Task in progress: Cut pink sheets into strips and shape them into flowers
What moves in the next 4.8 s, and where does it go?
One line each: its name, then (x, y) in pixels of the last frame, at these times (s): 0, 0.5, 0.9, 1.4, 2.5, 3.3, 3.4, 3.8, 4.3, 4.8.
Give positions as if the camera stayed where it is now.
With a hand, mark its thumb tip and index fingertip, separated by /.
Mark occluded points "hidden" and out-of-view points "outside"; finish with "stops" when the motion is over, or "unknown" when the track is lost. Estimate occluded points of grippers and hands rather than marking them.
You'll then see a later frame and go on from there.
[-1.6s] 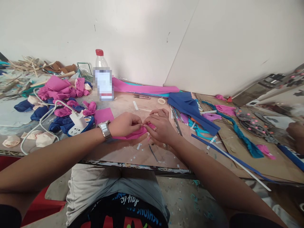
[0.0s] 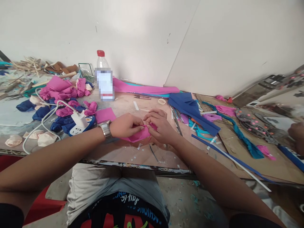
pink crepe paper strip: (139, 135) (139, 135) (139, 135) (137, 134) (141, 133) (141, 134) (140, 132) (140, 129) (140, 124) (141, 124)
left hand: (144, 127)/(140, 132) (141, 129)/(133, 132) (142, 129)/(137, 134) (144, 126)/(137, 132) (142, 126)/(138, 131) (140, 129)/(136, 133) (137, 128)/(136, 132) (133, 124)/(133, 129) (131, 119)/(131, 121) (133, 124)/(133, 125)
right hand: (148, 126)/(148, 128) (148, 124)/(148, 127) (145, 126)/(144, 127) (145, 126)/(144, 128) (147, 125)/(147, 127) (148, 126)/(149, 127) (149, 126)/(149, 127) (151, 125)/(152, 126) (153, 119)/(153, 121) (152, 119)/(153, 120)

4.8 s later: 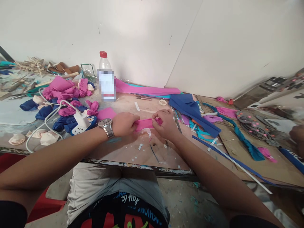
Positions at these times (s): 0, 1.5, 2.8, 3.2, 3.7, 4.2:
pink crepe paper strip: (143, 124) (142, 117) (144, 128) (144, 129) stops
left hand: (134, 125)/(134, 125) (129, 114)/(130, 115) (143, 124)/(142, 126) (143, 125)/(142, 128) (142, 132)/(142, 128) (143, 126)/(143, 128)
right hand: (153, 120)/(154, 121) (159, 117)/(160, 119) (149, 124)/(149, 126) stops

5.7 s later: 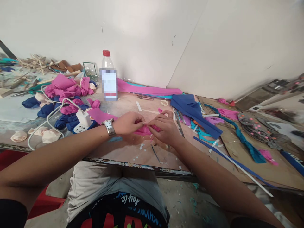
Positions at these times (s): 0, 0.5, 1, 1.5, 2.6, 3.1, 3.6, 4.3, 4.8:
pink crepe paper strip: (144, 130) (145, 130) (145, 129) (145, 130) (148, 116) (147, 117) (147, 118) (149, 120) (151, 120)
left hand: (148, 123)/(142, 128) (146, 124)/(145, 127) (147, 123)/(146, 124) (147, 124)/(146, 125) (142, 113)/(141, 115) (143, 114)/(141, 116) (142, 114)/(140, 117) (145, 118)/(143, 118) (147, 120)/(148, 119)
right hand: (149, 125)/(148, 127) (149, 124)/(148, 125) (150, 123)/(150, 124) (149, 124)/(149, 125) (161, 111)/(168, 105) (155, 118)/(158, 118) (152, 121)/(152, 121) (147, 124)/(150, 127) (153, 120)/(151, 118)

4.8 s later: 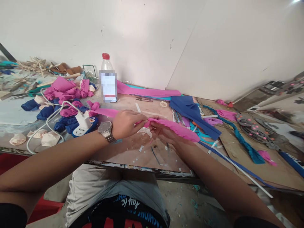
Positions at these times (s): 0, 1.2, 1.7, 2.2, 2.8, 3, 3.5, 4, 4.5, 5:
pink crepe paper strip: (150, 122) (155, 126) (146, 128) (146, 124) (146, 124) (146, 124) (145, 123) stops
left hand: (146, 121)/(147, 121) (148, 122)/(149, 120) (140, 119)/(139, 123) (137, 118)/(135, 122) (136, 118)/(134, 121) (136, 118)/(134, 121) (137, 117)/(134, 120) (137, 117)/(135, 120) (138, 117)/(135, 120) (140, 114)/(137, 118)
right hand: (152, 122)/(150, 119) (150, 124)/(147, 120) (146, 134)/(141, 130) (152, 124)/(149, 130) (164, 114)/(158, 118) (165, 114)/(157, 120) (176, 110)/(163, 114) (184, 106)/(170, 110) (177, 103)/(171, 106) (182, 109)/(162, 111)

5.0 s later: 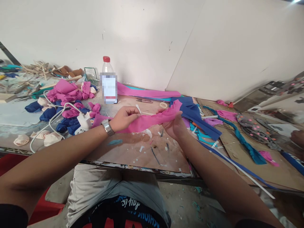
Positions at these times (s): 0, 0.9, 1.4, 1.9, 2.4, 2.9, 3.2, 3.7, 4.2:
pink crepe paper strip: (144, 122) (144, 125) (139, 132) (142, 140) (142, 142) stops
left hand: (140, 115)/(137, 119) (142, 119)/(141, 122) (141, 124)/(140, 126) (144, 133)/(145, 137) (144, 135)/(145, 139) (144, 136)/(145, 140) (147, 135)/(145, 138) (147, 136)/(145, 138) (147, 138)/(145, 139)
right hand: (180, 110)/(161, 112) (175, 108)/(182, 102) (148, 132)/(148, 130) (154, 136)/(150, 137) (148, 138)/(149, 139) (149, 138)/(151, 141) (150, 136)/(151, 139) (150, 134)/(149, 137) (150, 135)/(149, 137)

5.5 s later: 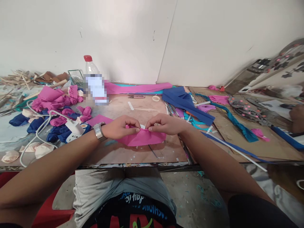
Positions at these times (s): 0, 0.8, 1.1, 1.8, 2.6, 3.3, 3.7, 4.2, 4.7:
right hand: (147, 130)/(149, 134) (145, 131)/(145, 133) (145, 128)/(144, 131) (145, 127)/(145, 129) (146, 126)/(150, 130) (147, 126)/(148, 128) (145, 126)/(145, 129) stops

